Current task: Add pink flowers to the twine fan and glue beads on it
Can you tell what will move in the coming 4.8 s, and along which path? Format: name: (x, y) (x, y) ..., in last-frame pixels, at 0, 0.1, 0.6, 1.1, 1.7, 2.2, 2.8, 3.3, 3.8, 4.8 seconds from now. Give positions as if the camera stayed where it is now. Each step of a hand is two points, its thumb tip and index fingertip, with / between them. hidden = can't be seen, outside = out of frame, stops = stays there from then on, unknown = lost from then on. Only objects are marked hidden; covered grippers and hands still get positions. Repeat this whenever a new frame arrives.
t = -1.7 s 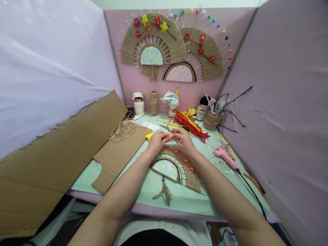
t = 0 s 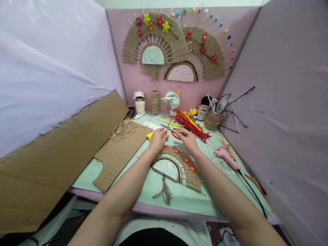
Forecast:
left hand: (169, 136)/(170, 133) (171, 133)/(172, 135) (171, 132)/(170, 136) (167, 131)/(166, 130) (164, 129)/(164, 128) (167, 131)/(166, 128) (166, 131)/(165, 128) (168, 140)/(167, 133) (164, 147)/(167, 139) (161, 146)/(164, 136)
right hand: (176, 132)/(175, 133) (175, 133)/(174, 134) (173, 134)/(169, 130) (174, 134)/(171, 134) (179, 131)/(176, 132) (181, 131)/(177, 131) (179, 133)/(175, 133) (178, 133)/(174, 134) (172, 140)/(168, 140) (172, 148)/(162, 145)

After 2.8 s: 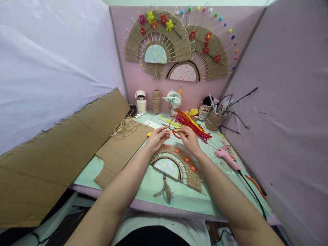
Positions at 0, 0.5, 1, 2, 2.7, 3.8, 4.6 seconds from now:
left hand: (167, 130)/(167, 128) (169, 139)/(168, 133) (165, 146)/(168, 138) (162, 145)/(165, 135) (166, 146)/(168, 136) (163, 150)/(167, 140) (161, 151)/(166, 141)
right hand: (181, 132)/(177, 132) (179, 133)/(175, 134) (173, 140)/(169, 139) (173, 147)/(163, 144) (173, 146)/(166, 141) stops

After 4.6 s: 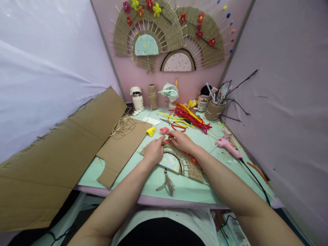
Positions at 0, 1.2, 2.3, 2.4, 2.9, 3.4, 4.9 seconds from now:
yellow clay in plastic bag: (151, 131) (151, 131) (151, 131) (151, 131) (151, 131) (151, 131) (160, 128)
left hand: (160, 147)/(165, 136) (162, 147)/(166, 138) (159, 145)/(163, 137) (159, 145)/(163, 137) (159, 146)/(163, 137) (159, 145)/(163, 136) (162, 131)/(162, 126)
right hand: (173, 138)/(166, 136) (171, 139)/(168, 137) (171, 142)/(167, 140) (171, 142)/(168, 142) (171, 142)/(167, 142) (171, 143)/(168, 144) (173, 130)/(169, 129)

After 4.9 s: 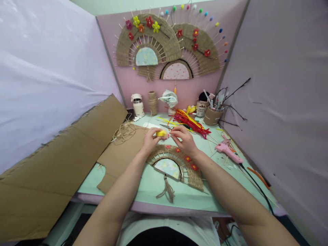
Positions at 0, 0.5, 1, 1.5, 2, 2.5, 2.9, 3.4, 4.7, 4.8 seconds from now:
yellow clay in plastic bag: (160, 134) (164, 136) (165, 139) (166, 137) (153, 134) (150, 137) stops
left hand: (162, 136)/(162, 132) (166, 139)/(167, 134) (167, 140)/(170, 137) (167, 139)/(170, 135) (156, 136)/(155, 133) (169, 137)/(169, 135) (162, 134)/(164, 132) (165, 135)/(166, 136) (167, 140)/(167, 143) (168, 143)/(168, 144)
right hand: (173, 136)/(169, 134) (172, 136)/(167, 136) (169, 139)/(168, 139) (171, 138)/(170, 139) (171, 133)/(171, 135) (170, 138)/(167, 137) (172, 136)/(170, 135) (172, 137)/(169, 135) (178, 131)/(177, 130) (178, 131)/(177, 130)

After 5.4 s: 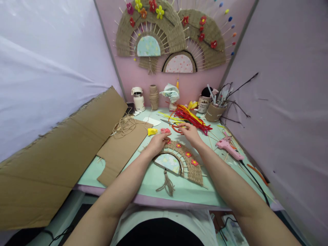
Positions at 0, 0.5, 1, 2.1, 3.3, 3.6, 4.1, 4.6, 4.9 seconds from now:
left hand: (167, 141)/(172, 134) (167, 141)/(172, 135) (167, 140)/(172, 135) (163, 147)/(170, 134) stops

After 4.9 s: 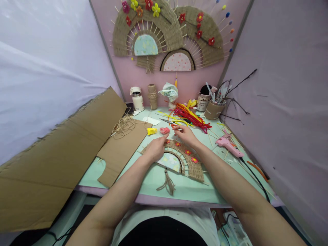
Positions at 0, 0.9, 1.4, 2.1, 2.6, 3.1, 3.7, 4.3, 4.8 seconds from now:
pink clay in plastic bag: (165, 131) (165, 131) (165, 131) (165, 131) (165, 131) (165, 130) (169, 124) (164, 124) (158, 121)
yellow clay in plastic bag: (152, 131) (152, 131) (153, 130) (152, 128) (150, 128) (146, 128) stops
left hand: (162, 145)/(168, 134) (163, 145)/(170, 135) (152, 135)/(154, 126) (154, 130)/(152, 127) (149, 130)/(149, 123) (167, 133)/(165, 128) (169, 132)/(165, 121) (164, 131)/(166, 125) (160, 127)/(161, 121)
right hand: (176, 132)/(172, 130) (176, 132)/(172, 130) (176, 131)/(173, 129) (177, 131)/(173, 129) (177, 131)/(173, 130) (179, 129)/(175, 128) (174, 126)/(171, 125) (174, 126)/(172, 126) (163, 121)/(164, 122)

